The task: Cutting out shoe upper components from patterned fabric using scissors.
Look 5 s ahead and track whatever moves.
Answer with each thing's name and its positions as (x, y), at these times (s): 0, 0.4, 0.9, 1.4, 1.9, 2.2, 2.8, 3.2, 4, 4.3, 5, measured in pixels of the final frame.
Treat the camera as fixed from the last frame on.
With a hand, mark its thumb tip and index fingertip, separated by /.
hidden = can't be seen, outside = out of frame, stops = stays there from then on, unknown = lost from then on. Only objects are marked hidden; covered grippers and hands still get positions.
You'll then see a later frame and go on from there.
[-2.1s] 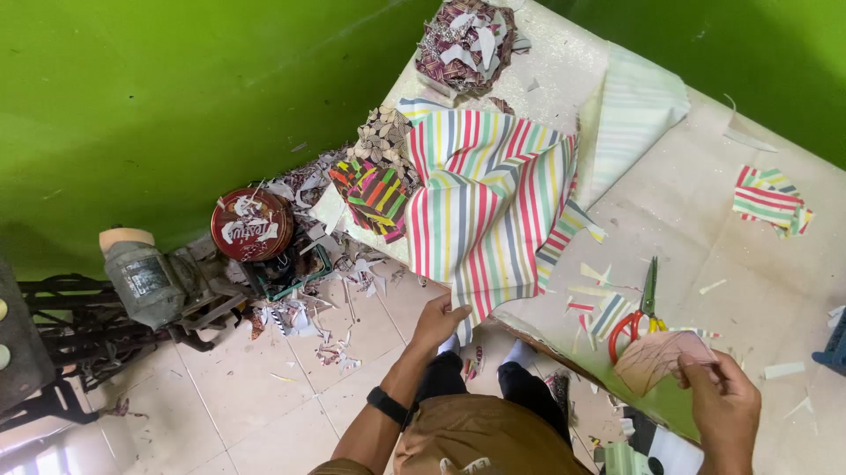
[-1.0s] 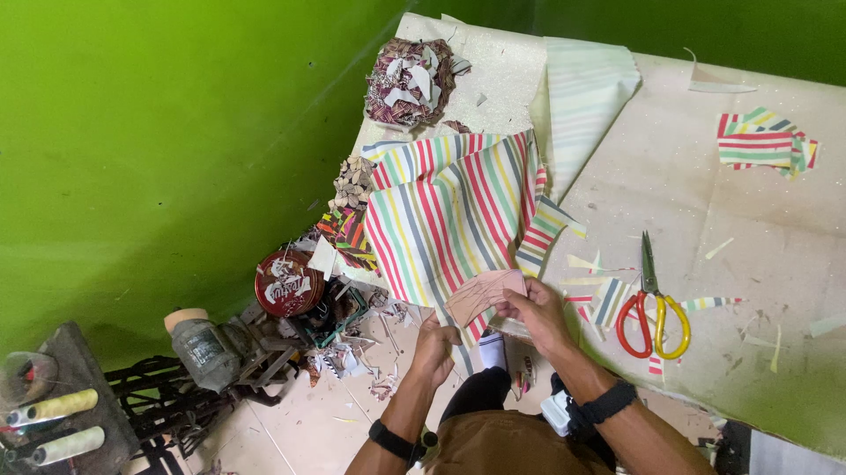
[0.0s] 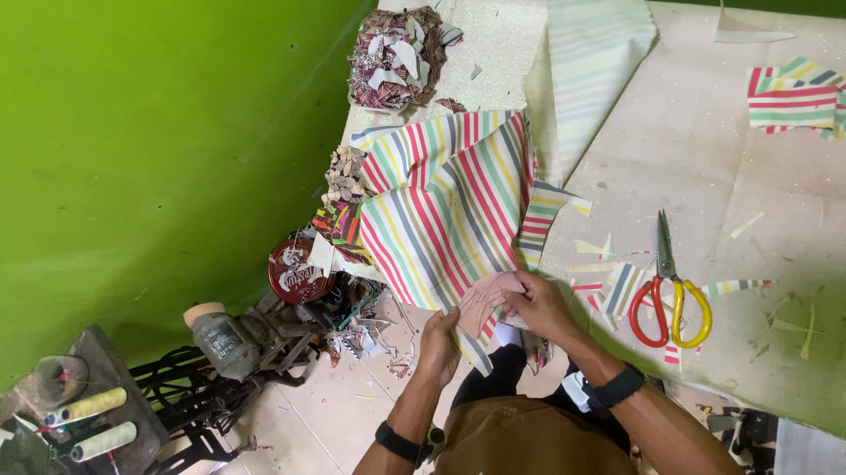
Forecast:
left hand: (453, 307)/(466, 305) (456, 312)/(464, 305) (469, 312)/(470, 306) (468, 315)/(467, 313) (467, 317)/(465, 308) (469, 317)/(470, 311) (477, 322)/(478, 316) (483, 318)/(484, 313) (480, 318)/(481, 317) (468, 310)/(466, 302) (468, 312)/(466, 324)
right hand: (505, 294)/(501, 287) (505, 293)/(502, 292) (503, 297)/(503, 296) (528, 283)/(532, 288) (523, 283)/(516, 284) (519, 290)/(517, 291) (508, 296)/(513, 281) (507, 301)/(519, 284) (513, 294)/(516, 295) (582, 304)/(586, 300) (652, 318)/(696, 305)

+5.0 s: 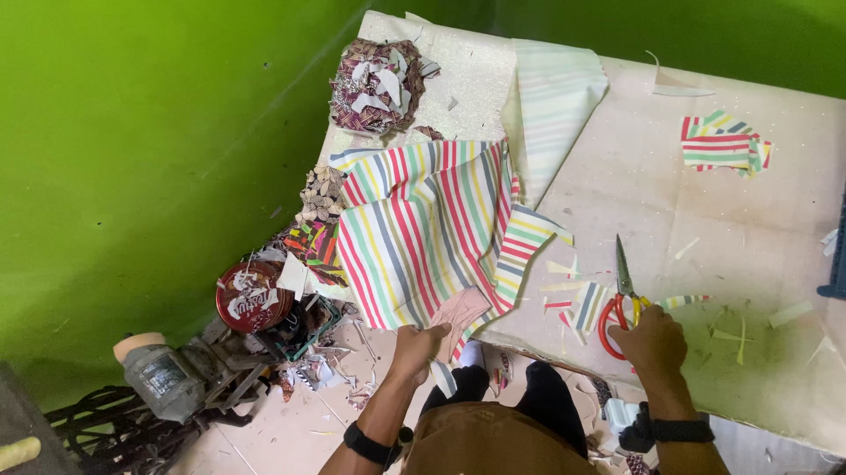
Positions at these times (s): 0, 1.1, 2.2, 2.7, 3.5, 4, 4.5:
scissors with red and yellow handles: (627, 294) (547, 381) (518, 351) (523, 355) (523, 349) (523, 353) (514, 337)
right hand: (611, 330)/(647, 318) (576, 397)/(541, 392) (540, 360)/(514, 375) (537, 366)/(528, 385) (531, 359)/(532, 381) (549, 354)/(518, 381) (528, 337)/(511, 360)

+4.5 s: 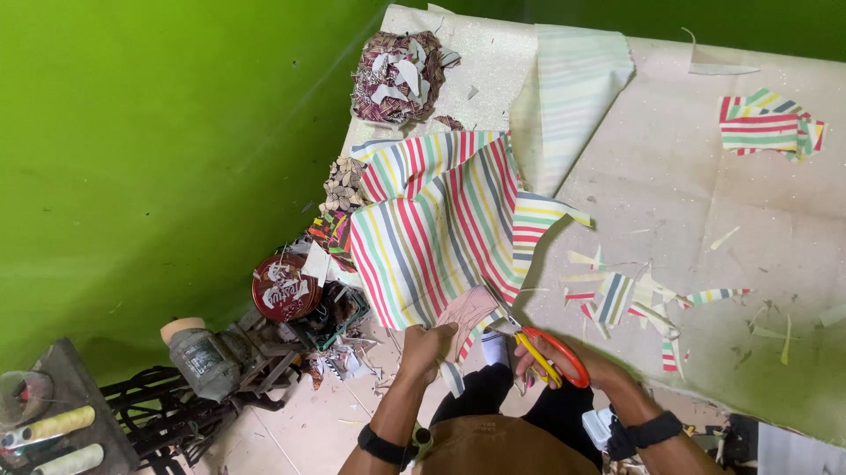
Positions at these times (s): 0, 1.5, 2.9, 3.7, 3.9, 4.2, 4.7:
pink cardboard pattern template: (464, 314) (466, 315) (473, 322) (480, 329) (479, 328) (461, 330) (462, 328)
scissors with red and yellow handles: (522, 331) (518, 324) (548, 270) (495, 267) (497, 264) (501, 263) (510, 275)
left hand: (454, 324)/(456, 325) (452, 326)/(450, 334) (459, 332)/(462, 336) (471, 338)/(463, 339) (464, 338)/(458, 330) (413, 350)/(444, 332) (497, 352)/(447, 333)
right hand: (535, 331)/(519, 354) (531, 351)/(524, 349) (534, 304)/(537, 300) (489, 307)/(500, 295) (490, 306)/(502, 291) (490, 303)/(503, 290) (491, 310)/(505, 300)

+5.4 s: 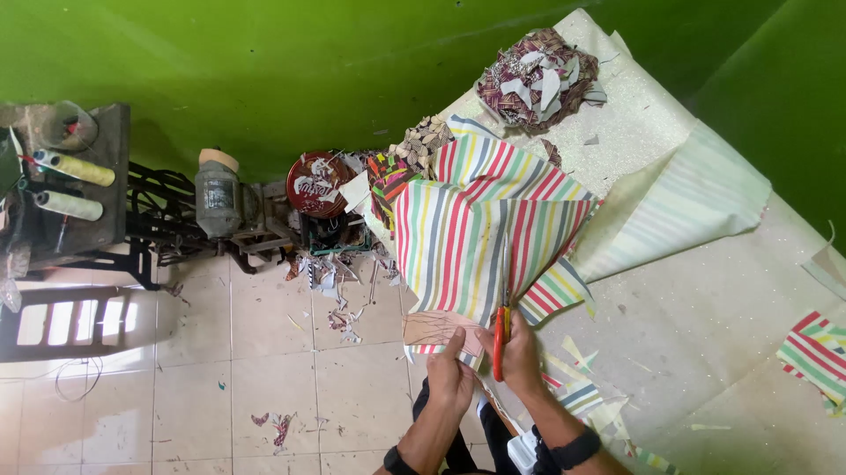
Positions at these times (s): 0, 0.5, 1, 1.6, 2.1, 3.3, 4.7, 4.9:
scissors with red and yellow handles: (504, 310) (562, 370) (541, 360) (530, 342) (524, 337) (505, 324) (467, 318) (478, 315)
left hand: (458, 332)/(460, 325) (457, 333)/(462, 330) (462, 333)/(463, 344) (460, 325)/(457, 323) (465, 321)/(463, 318) (461, 328)/(463, 322) (456, 340)/(452, 331) (454, 341)/(449, 331)
right hand: (478, 331)/(494, 320) (570, 398)/(560, 392) (562, 394)/(554, 387) (539, 364)/(548, 372) (544, 352)/(533, 361) (516, 338)/(530, 348) (475, 322)/(492, 335) (487, 323)/(510, 328)

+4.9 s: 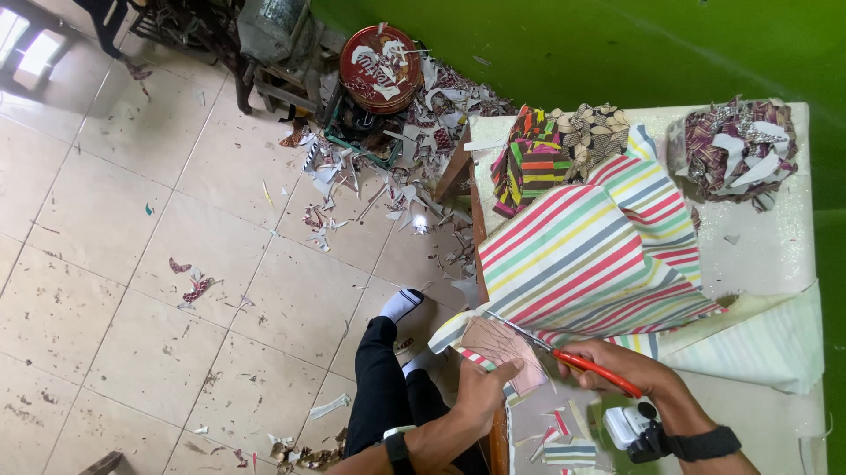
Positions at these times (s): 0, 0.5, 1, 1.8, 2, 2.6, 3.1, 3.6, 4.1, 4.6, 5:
pink cardboard pattern template: (502, 350) (506, 352) (505, 352) (501, 350) (527, 355) (606, 389) (679, 474) outside outside outside outside
scissors with red and yellow handles: (553, 351) (546, 345) (533, 339) (534, 338) (567, 356) (679, 456) outside outside outside outside outside
large striped fabric sheet: (595, 253) (603, 251) (619, 265) stops
small striped fabric piece: hidden hidden hidden (474, 343) (502, 340) (588, 361) (666, 436) outside outside outside outside
left hand: (519, 363)/(513, 347) (523, 367)/(521, 348) (521, 367)/(523, 355) (515, 369)/(517, 359) (533, 378)/(539, 365) (606, 420)/(614, 398) outside outside outside outside outside
right hand: (578, 377)/(565, 376) (577, 373)/(544, 365) (558, 367)/(539, 363) (542, 376)/(533, 359) (579, 415)/(552, 362) outside/(643, 426) outside outside outside outside outside

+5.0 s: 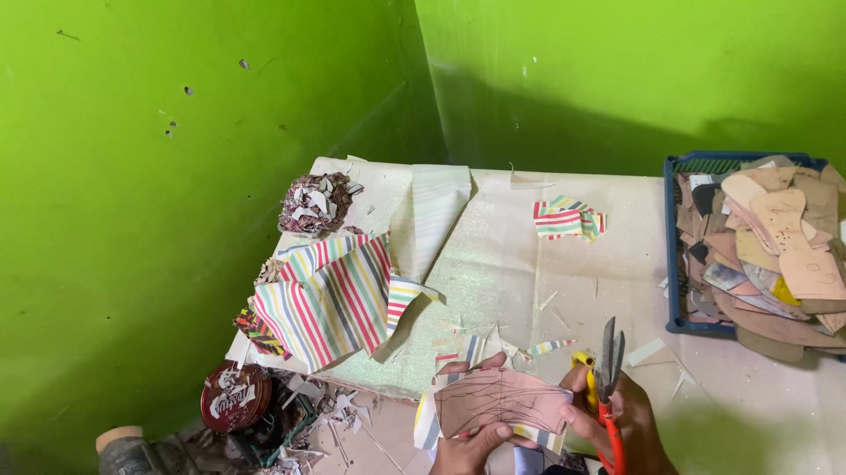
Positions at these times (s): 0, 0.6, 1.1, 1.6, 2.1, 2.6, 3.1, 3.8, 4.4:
pink cardboard pattern template: (502, 400) (518, 384) (514, 379) (512, 369) (533, 396) (535, 404) (533, 410) (522, 404) (516, 405)
scissors with red and yellow handles: (603, 400) (611, 391) (599, 385) (578, 375) (567, 343) (563, 347) (567, 355) (565, 410) (562, 413)
small striped fabric piece: (460, 416) (478, 406) (470, 396) (465, 370) (483, 370) (486, 372) (484, 380) (476, 379) (473, 377)
left hand: (508, 424)/(468, 359) (509, 392)/(482, 353) (486, 383)/(495, 371) (485, 361)/(480, 350) (514, 377)/(511, 361) (521, 378)/(510, 361) (518, 382)/(511, 364) (509, 377)/(498, 356) (507, 377)/(493, 357)
right hand: (567, 415)/(577, 398) (577, 401)/(589, 387) (571, 401)/(580, 384) (560, 405)/(569, 386) (545, 375)/(552, 355) (540, 377)/(550, 359) (544, 383)/(550, 371) (564, 448)/(552, 427) (562, 441)/(552, 433)

